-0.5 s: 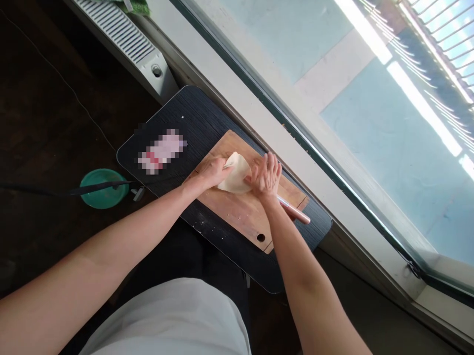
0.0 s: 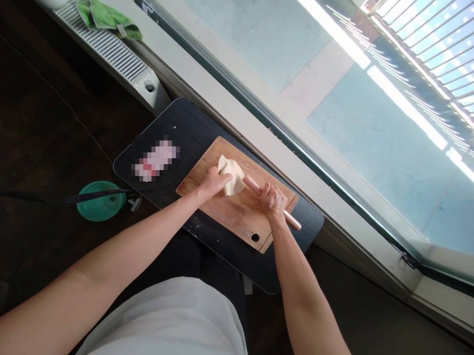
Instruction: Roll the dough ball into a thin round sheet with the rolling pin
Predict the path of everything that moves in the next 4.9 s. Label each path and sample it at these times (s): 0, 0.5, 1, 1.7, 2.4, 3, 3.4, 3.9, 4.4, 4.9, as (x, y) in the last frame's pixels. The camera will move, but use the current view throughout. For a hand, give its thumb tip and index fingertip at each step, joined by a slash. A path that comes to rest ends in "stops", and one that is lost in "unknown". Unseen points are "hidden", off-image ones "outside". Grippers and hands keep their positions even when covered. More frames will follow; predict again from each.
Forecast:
pale round dough sheet: (232, 176) (226, 174) (222, 172) (224, 172) (224, 174) (223, 176) (244, 202) (223, 193) (224, 193) (217, 201)
wooden rolling pin with red label: (272, 202) (263, 210) (257, 200) (260, 193) (264, 189) (259, 195) (277, 237) (262, 214) (270, 199) (260, 220)
left hand: (231, 178)/(232, 176) (218, 176)/(220, 167) (218, 181)/(214, 180) (215, 177)/(214, 177) (213, 178)/(213, 172) (220, 170)/(217, 171) (238, 191)/(241, 187) (221, 182)/(219, 184) (221, 182)/(220, 182) (220, 191)/(218, 191)
right hand: (266, 186)/(262, 193) (260, 192)/(256, 201) (238, 175)/(240, 168) (247, 167)/(252, 158) (252, 161)/(256, 149) (247, 175)/(248, 177) (277, 212)/(272, 210) (253, 196)/(253, 197) (280, 185)/(282, 183) (265, 199)/(264, 198)

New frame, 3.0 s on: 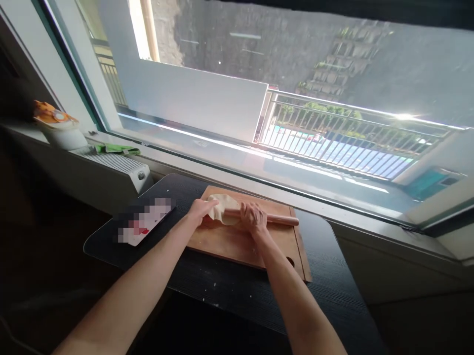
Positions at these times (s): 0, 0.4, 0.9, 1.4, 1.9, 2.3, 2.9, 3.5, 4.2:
pale round dough sheet: (224, 209) (255, 209) (229, 229) (230, 230) (227, 238) (225, 236) stops
wooden rolling pin with red label: (261, 217) (305, 250) (276, 233) (273, 225) (278, 240) (270, 250) (269, 242) stops
left hand: (219, 203)/(217, 206) (246, 197)/(246, 197) (224, 216)/(222, 219) (223, 217)/(222, 219) (226, 221)/(224, 225) (222, 223)/(221, 221) (219, 228)/(218, 227) stops
right hand: (244, 201)/(244, 208) (285, 217)/(282, 228) (258, 216)/(258, 222) (272, 203)/(273, 206) (269, 209)/(268, 217) (254, 228)/(253, 236) (243, 216)/(242, 214) (241, 214)/(242, 213) (239, 215)/(241, 208)

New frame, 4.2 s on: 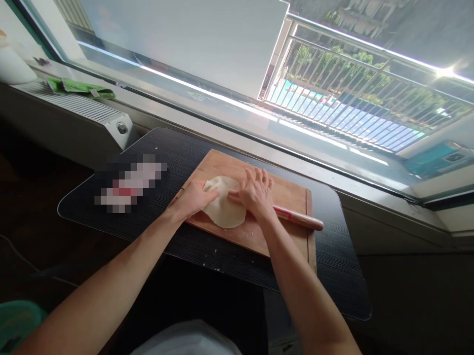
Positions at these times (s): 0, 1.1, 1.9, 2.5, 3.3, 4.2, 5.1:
pale round dough sheet: (224, 202) (225, 200) (225, 200) (226, 198) (232, 195) stops
wooden rolling pin with red label: (275, 211) (275, 205) (275, 200) (276, 203) (292, 210) (282, 210) (284, 201)
left hand: (219, 195)/(218, 194) (219, 189)/(220, 187) (221, 190)/(221, 188) (227, 172)/(223, 182) (222, 174)/(211, 174) (219, 196)/(217, 180) (216, 190)/(214, 171)
right hand: (243, 182)/(245, 174) (245, 176)/(246, 170) (245, 174)/(245, 170) (259, 184)/(262, 194) (280, 192)/(275, 197) (249, 176)/(250, 171) (250, 172)/(254, 166)

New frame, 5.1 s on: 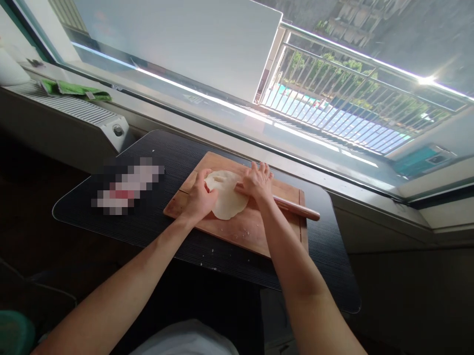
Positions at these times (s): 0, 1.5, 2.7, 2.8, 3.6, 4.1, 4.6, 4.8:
pale round dough sheet: (226, 194) (228, 197) (246, 182) (249, 189) (229, 207) (225, 208) stops
wooden rolling pin with red label: (277, 202) (275, 200) (296, 209) (304, 213) (277, 209) stops
left hand: (211, 192)/(210, 173) (219, 196)/(218, 175) (243, 172)/(245, 159) (243, 178)/(245, 165) (218, 201)/(218, 183) (216, 187)/(212, 177) (234, 179)/(230, 173) (229, 177)/(228, 172)
right hand: (245, 174)/(249, 169) (243, 172)/(248, 167) (283, 184)/(278, 194) (295, 184)/(286, 193) (243, 179)/(246, 171) (250, 174)/(252, 166) (252, 183)/(254, 168) (253, 184)/(252, 170)

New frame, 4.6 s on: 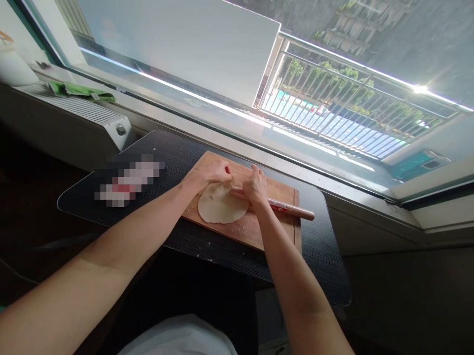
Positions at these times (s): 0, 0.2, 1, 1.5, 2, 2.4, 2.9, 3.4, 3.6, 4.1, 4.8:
pale round dough sheet: (223, 203) (224, 201) (225, 198) (227, 199) (221, 202) (223, 201) (226, 199) (223, 201) (225, 200) (226, 200) (242, 188)
wooden rolling pin with red label: (272, 204) (272, 203) (274, 201) (273, 199) (271, 213) (272, 210) (270, 197) (269, 205) (269, 197) (270, 198) (291, 203)
left hand: (232, 175)/(228, 171) (227, 174)/(226, 169) (216, 192)/(212, 191) (216, 194)/(211, 198) (215, 194)/(211, 198) (215, 194)/(210, 199) (215, 195)/(210, 199) (216, 195)/(210, 198) (216, 195)/(210, 198) (215, 195)/(210, 199) (242, 179)/(239, 178)
right hand: (249, 180)/(251, 166) (250, 181)/(250, 167) (244, 175)/(245, 168) (245, 176)/(247, 170) (242, 178)/(242, 172) (240, 178)/(242, 168) (244, 175)/(246, 167) (242, 179)/(244, 172) (245, 175)/(245, 171) (242, 175)/(244, 167) (281, 184)/(276, 193)

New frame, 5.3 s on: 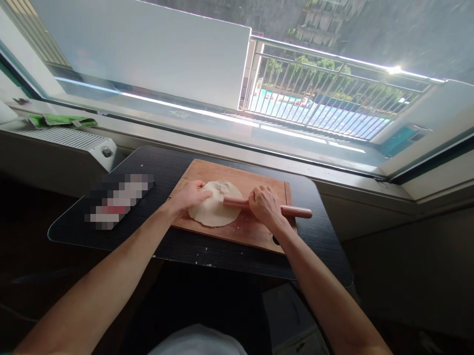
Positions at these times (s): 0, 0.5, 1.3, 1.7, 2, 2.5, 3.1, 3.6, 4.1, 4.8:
wooden rolling pin with red label: (267, 207) (266, 202) (265, 206) (265, 211) (266, 205) (267, 205) (265, 203) (266, 202) (263, 191) (263, 190)
left hand: (211, 193)/(211, 193) (206, 201)/(205, 201) (209, 202)/(206, 203) (208, 202)/(206, 203) (208, 202)/(205, 203) (208, 202)/(206, 203) (210, 200)/(208, 200) (206, 199)/(203, 200) (209, 197)/(208, 193) (211, 198)/(210, 194)
right hand: (250, 190)/(249, 195) (228, 180)/(230, 177) (225, 179)/(228, 171) (224, 181)/(227, 172) (226, 180)/(229, 171) (226, 179)/(228, 170) (224, 178)/(226, 170) (221, 179)/(225, 172) (226, 172)/(230, 170) (229, 166)/(233, 161)

